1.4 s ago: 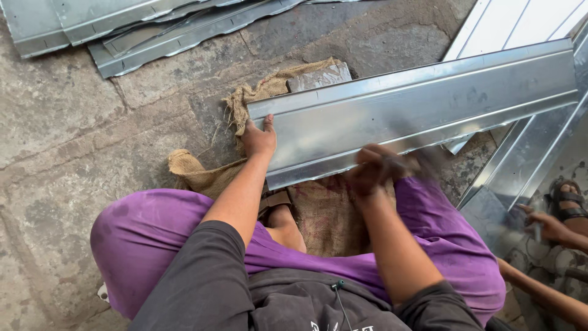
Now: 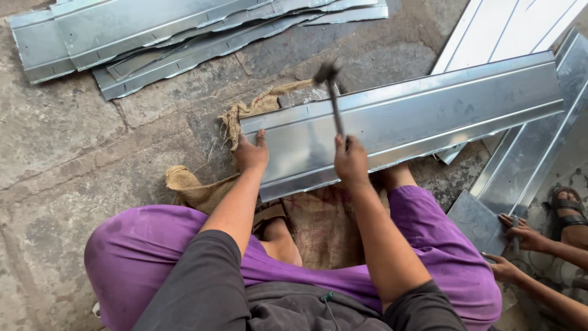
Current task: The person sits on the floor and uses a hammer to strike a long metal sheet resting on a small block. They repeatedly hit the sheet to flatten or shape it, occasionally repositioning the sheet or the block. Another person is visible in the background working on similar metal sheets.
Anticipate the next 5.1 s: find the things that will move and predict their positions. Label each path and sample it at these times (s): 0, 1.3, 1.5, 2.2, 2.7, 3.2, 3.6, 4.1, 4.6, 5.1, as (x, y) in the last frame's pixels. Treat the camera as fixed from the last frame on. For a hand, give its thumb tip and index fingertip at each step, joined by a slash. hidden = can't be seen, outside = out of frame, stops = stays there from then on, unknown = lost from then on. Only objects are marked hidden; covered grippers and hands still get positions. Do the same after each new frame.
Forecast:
long galvanized metal sheet: (402, 125) (409, 124) (407, 125) (417, 124) (416, 128) (420, 127) (419, 125) (419, 134) (393, 148) (372, 150)
ball-peen hammer: (334, 103) (375, 66) (365, 124) (324, 107) (342, 122) (341, 109) (324, 119) (388, 132) (475, 186) (452, 177)
left hand: (262, 129)/(242, 133) (261, 128)/(240, 132) (261, 130)/(240, 135) (264, 130)/(244, 133) (262, 133)/(243, 136) (261, 133)/(239, 134) (261, 135)/(240, 137) (266, 122)/(251, 125) (237, 117)/(221, 125) (186, 129)/(174, 138)
right hand: (340, 137)/(342, 140) (362, 133)/(354, 134) (344, 145)/(342, 141) (335, 142)/(338, 146) (351, 143)/(356, 144) (352, 144)/(354, 148) (340, 151)/(346, 154) (378, 162)/(377, 167) (449, 191)/(446, 194) (427, 178)/(425, 181)

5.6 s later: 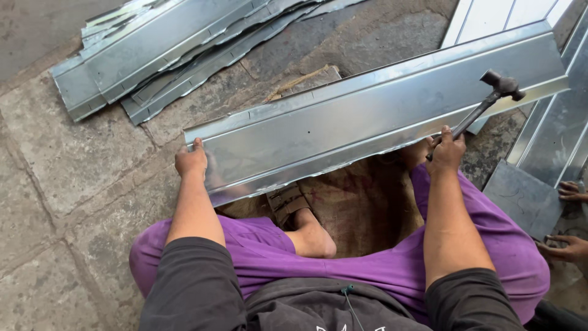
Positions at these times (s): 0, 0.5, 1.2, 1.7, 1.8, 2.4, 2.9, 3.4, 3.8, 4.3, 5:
long galvanized metal sheet: (375, 115) (370, 115) (362, 116) (362, 115) (362, 111) (360, 116) (362, 115) (366, 114) (370, 112) (361, 120) (363, 122)
ball-peen hammer: (480, 109) (532, 135) (487, 96) (359, 37) (480, 62) (394, 44) (352, 47) (324, 88) (411, 131) (428, 43) (349, 86)
right hand: (445, 127)/(445, 128) (455, 122)/(460, 118) (401, 131)/(395, 125) (354, 110)/(353, 112) (383, 119)/(380, 121) (371, 118)/(365, 120) (358, 98)/(352, 111) (335, 121)/(340, 127) (353, 139)/(351, 134) (396, 109)/(394, 96) (346, 119)/(350, 107)

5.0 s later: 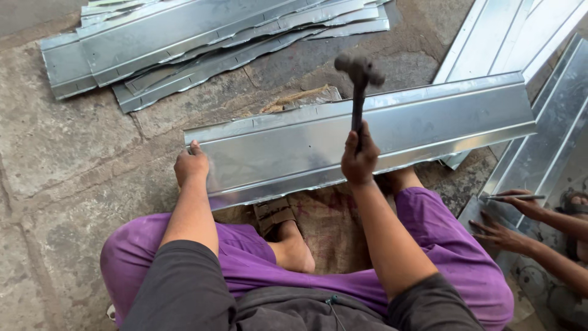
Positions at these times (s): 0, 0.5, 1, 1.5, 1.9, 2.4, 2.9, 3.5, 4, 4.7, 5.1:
long galvanized metal sheet: (363, 138) (360, 136) (362, 136) (362, 135) (363, 135) (363, 135) (363, 136) (360, 136) (346, 146) (317, 139) (286, 137)
ball-peen hammer: (358, 101) (427, 75) (450, 43) (343, 103) (487, 149) (392, 52) (349, 109) (390, 191) (362, 221) (352, 221) (352, 221)
left hand: (194, 142)/(192, 155) (192, 141)/(190, 153) (192, 138)/(190, 152) (191, 139)/(189, 152) (192, 140)/(192, 154) (191, 140)/(191, 156) (192, 141)/(192, 157) (192, 133)/(187, 153) (202, 130)/(193, 152) (183, 127)/(144, 129) (297, 170)/(322, 155)
right hand: (351, 133)/(356, 121) (391, 123)/(392, 112) (421, 93)/(416, 100) (351, 123)/(359, 116) (398, 144)/(408, 121) (379, 113)/(373, 110) (349, 142)/(352, 137) (373, 218)/(379, 213) (364, 204)/(370, 205) (358, 167)/(352, 168) (394, 146)/(396, 146)

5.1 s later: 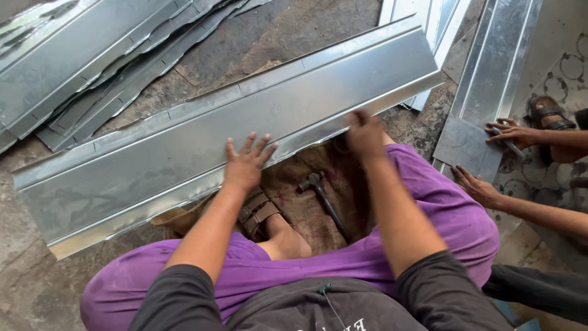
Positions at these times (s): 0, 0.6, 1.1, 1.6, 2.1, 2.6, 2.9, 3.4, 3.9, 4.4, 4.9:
long galvanized metal sheet: (234, 138) (216, 97) (228, 68) (245, 67) (266, 74) (279, 77) (293, 85) (296, 93) (301, 92) (304, 86) (304, 85)
ball-peen hammer: (326, 202) (326, 202) (326, 202) (326, 202) (326, 202) (326, 202) (326, 202) (326, 202) (352, 190) (379, 176) (435, 206)
left hand: (257, 168)/(278, 146) (196, 131)/(225, 110) (174, 91)/(167, 63) (218, 87)/(199, 95) (215, 86)/(198, 85) (275, 190)/(271, 196) (261, 178)/(263, 184) (261, 169)/(264, 179) (261, 164)/(264, 174) (263, 155)/(265, 167) (263, 155)/(264, 167)
right hand: (348, 118)/(351, 117) (353, 131)/(360, 107) (337, 124)/(347, 98) (315, 117)/(331, 94) (280, 141)/(290, 120) (272, 149)/(276, 126) (274, 140)/(274, 126) (343, 180)/(348, 176) (332, 209)/(332, 200) (393, 192)/(395, 183) (423, 167)/(415, 138)

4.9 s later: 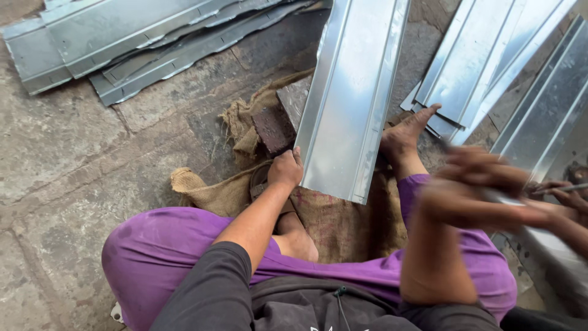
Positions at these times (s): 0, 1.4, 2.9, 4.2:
long galvanized metal sheet: (354, 90) (359, 93) (354, 103) (357, 93)
ball-peen hammer: (519, 216) (428, 170) (350, 106) (336, 122)
right hand: (479, 187)/(475, 158) (364, 156)/(359, 146) (354, 147)/(357, 150) (345, 144)/(352, 142)

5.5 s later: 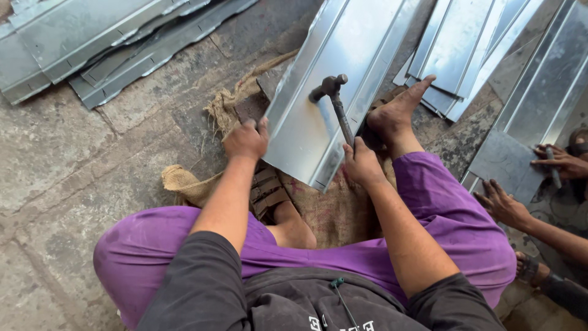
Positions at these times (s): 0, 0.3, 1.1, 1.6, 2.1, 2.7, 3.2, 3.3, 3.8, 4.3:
long galvanized metal sheet: (345, 78) (346, 82) (308, 68) (241, 49) (217, 41) (205, 37) (204, 30) (211, 32) (258, 40) (272, 44)
ball-peen hammer: (339, 110) (337, 111) (378, 113) (390, 108) (354, 152) (340, 169) stops
left hand: (263, 118)/(256, 136) (259, 101)/(249, 120) (268, 151)/(265, 155) (252, 117)/(227, 117) (258, 112)/(234, 113) (257, 114)/(233, 114) (253, 119)/(229, 117) (253, 120)/(228, 116) (261, 120)/(239, 105) (261, 112)/(243, 96)
right hand: (345, 144)/(352, 145) (342, 147)/(350, 147) (360, 141)/(365, 144) (372, 140)/(373, 139) (349, 179)/(349, 177) (323, 47)/(331, 43) (309, 53)/(305, 50) (313, 60)/(310, 54) (333, 93)/(334, 89) (337, 100)/(339, 89)

